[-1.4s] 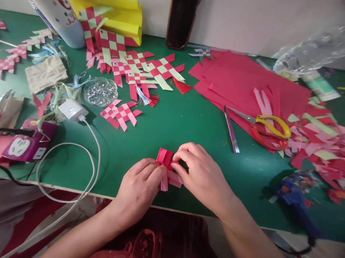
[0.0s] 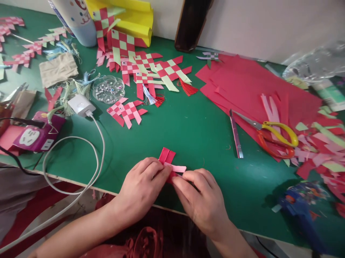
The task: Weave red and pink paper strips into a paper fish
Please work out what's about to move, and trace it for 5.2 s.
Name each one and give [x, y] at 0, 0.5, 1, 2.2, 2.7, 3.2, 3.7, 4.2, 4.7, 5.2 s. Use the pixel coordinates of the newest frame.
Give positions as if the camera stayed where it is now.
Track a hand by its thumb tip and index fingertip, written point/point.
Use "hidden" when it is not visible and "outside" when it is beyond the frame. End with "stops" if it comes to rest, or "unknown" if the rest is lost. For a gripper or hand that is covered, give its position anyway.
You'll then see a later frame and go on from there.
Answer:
left hand: [165, 177]/[171, 167] [165, 176]/[171, 167] [165, 174]/[167, 170] [165, 182]/[167, 177] [170, 181]/[169, 177] [166, 182]/[169, 178] [168, 212]/[169, 180] [162, 215]/[169, 181] [164, 218]/[169, 180] [166, 217]/[168, 180]
right hand: [178, 180]/[171, 178] [175, 178]/[170, 177] [176, 165]/[176, 151] [179, 180]/[178, 175] [180, 180]/[176, 172] [180, 186]/[177, 174] [180, 175]/[170, 167] [171, 169]/[161, 162] [178, 160]/[175, 150] [183, 151]/[178, 144]

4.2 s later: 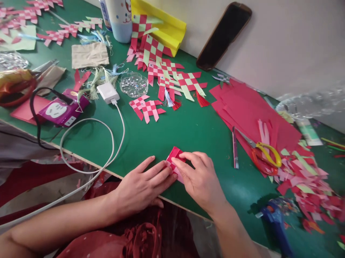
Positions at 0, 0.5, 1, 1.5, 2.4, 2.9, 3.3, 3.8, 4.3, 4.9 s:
red and pink woven paper strips: [173, 161] [178, 164] [179, 164] [179, 161] [175, 201] [183, 182] [188, 173] [185, 167] stops
left hand: [163, 207]/[177, 176] [166, 209]/[177, 176] [168, 209]/[176, 176] [167, 212]/[179, 173] [161, 196]/[183, 196] [176, 183]/[187, 163] [186, 179]/[189, 150] [186, 179]/[183, 141] [186, 179]/[183, 142] [184, 180]/[184, 142]
right hand: [181, 166]/[172, 159] [189, 159]/[187, 150] [193, 152]/[189, 146] [175, 187]/[178, 169] [186, 209]/[176, 202] [192, 183]/[184, 182] [196, 172]/[187, 169] [192, 173]/[187, 162] [191, 172]/[188, 164] [189, 169]/[190, 168]

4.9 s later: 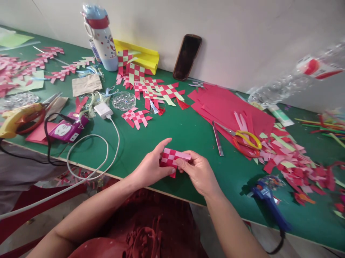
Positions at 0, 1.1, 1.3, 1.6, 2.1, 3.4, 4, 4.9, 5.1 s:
red and pink woven paper strips: [172, 159] [166, 166] [166, 166] [167, 165] [166, 165] [166, 169] [167, 168] stops
left hand: [173, 170]/[170, 140] [155, 193]/[160, 173] [157, 198]/[163, 174] [158, 199]/[166, 177] [154, 197]/[162, 175] [156, 192]/[160, 170] [157, 193]/[159, 172] [160, 194]/[162, 168] [160, 193]/[162, 167]
right hand: [175, 159]/[177, 160] [183, 174]/[173, 171] [188, 178]/[177, 173] [174, 186]/[168, 178] [175, 186]/[168, 180] [163, 154]/[163, 157] [166, 148]/[165, 151] [166, 153]/[164, 152] [167, 152]/[163, 149]

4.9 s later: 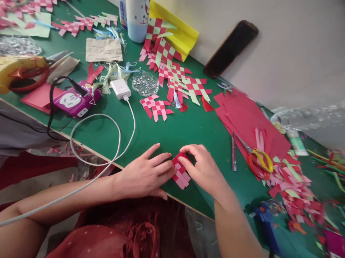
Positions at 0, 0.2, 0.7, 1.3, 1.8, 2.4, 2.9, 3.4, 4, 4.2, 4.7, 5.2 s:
blue hot glue gun: [266, 219] [266, 219] [266, 219] [266, 219] [284, 227] [306, 241] [289, 226] [269, 215] [259, 208] stops
left hand: [169, 199]/[175, 171] [170, 198]/[175, 171] [169, 198]/[177, 170] [166, 200]/[175, 172] [164, 196]/[186, 177] [168, 198]/[188, 177] [169, 201]/[186, 177] [167, 197]/[176, 172] [162, 197]/[176, 171] [162, 197]/[178, 172] [157, 199]/[178, 177] [166, 204]/[174, 182]
right hand: [182, 156]/[180, 154] [183, 155]/[179, 150] [189, 166]/[190, 164] [224, 205]/[221, 199] [289, 246]/[289, 239] [312, 257]/[289, 245] [283, 245]/[276, 233] [266, 227]/[277, 218] [184, 187]/[180, 182] stops

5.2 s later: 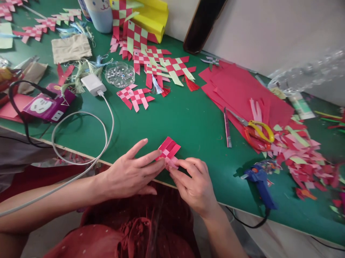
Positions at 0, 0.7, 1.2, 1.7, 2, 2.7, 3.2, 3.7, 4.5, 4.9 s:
left hand: [157, 191]/[165, 168] [159, 197]/[166, 165] [157, 193]/[166, 166] [158, 192]/[167, 165] [164, 181]/[167, 166] [164, 165]/[164, 167] [162, 171]/[165, 167] [164, 180]/[165, 168] [165, 180]/[171, 166] [165, 181]/[172, 162]
right hand: [174, 171]/[167, 168] [175, 172]/[169, 168] [176, 175]/[175, 175] [177, 173]/[174, 175] [176, 166]/[175, 168] [176, 168]/[173, 167] [177, 174]/[175, 173] [175, 172]/[171, 164] [179, 162]/[181, 160] [178, 161]/[179, 162]

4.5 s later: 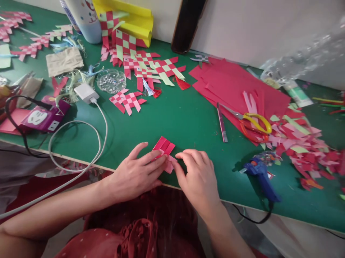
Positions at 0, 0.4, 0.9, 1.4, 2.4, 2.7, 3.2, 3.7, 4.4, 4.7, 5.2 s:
left hand: [162, 180]/[167, 165] [162, 181]/[168, 162] [161, 181]/[165, 166] [162, 181]/[165, 164] [164, 179]/[177, 163] [164, 178]/[177, 164] [163, 183]/[175, 168] [162, 186]/[175, 169] [161, 186]/[166, 163] [160, 186]/[165, 164] [161, 186]/[164, 165]
right hand: [175, 160]/[177, 158] [174, 160]/[175, 161] [172, 146]/[173, 143] [170, 151]/[170, 144] [172, 147]/[169, 136] [171, 145]/[168, 136] [172, 144]/[170, 136] [169, 147]/[171, 133] [171, 146]/[171, 132] [171, 141]/[170, 136] [166, 143]/[167, 144]

